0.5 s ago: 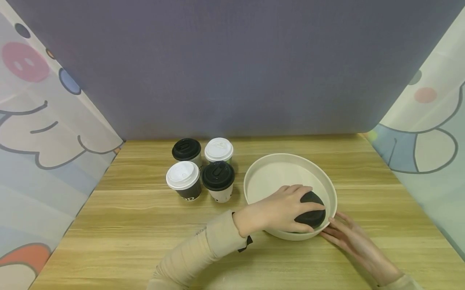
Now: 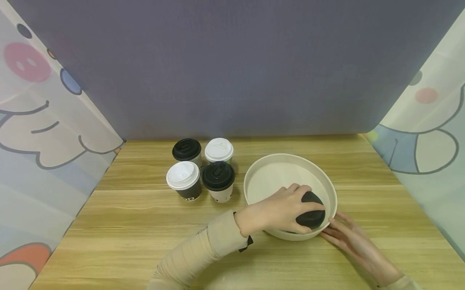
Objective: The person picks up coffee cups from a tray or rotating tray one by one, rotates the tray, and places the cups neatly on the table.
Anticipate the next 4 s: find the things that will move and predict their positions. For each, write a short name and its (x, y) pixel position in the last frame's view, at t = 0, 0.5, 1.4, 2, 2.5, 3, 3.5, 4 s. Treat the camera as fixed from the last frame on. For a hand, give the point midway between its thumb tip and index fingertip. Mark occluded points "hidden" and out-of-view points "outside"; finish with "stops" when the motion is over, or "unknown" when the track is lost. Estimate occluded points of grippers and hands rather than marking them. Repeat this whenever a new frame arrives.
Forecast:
green coffee cup with black lid: (306, 211) (296, 200) (253, 197) (222, 203) (207, 208) (199, 208) stops
left hand: (320, 224) (309, 212) (264, 207) (232, 210) (215, 214) (207, 214) (203, 212) (204, 211)

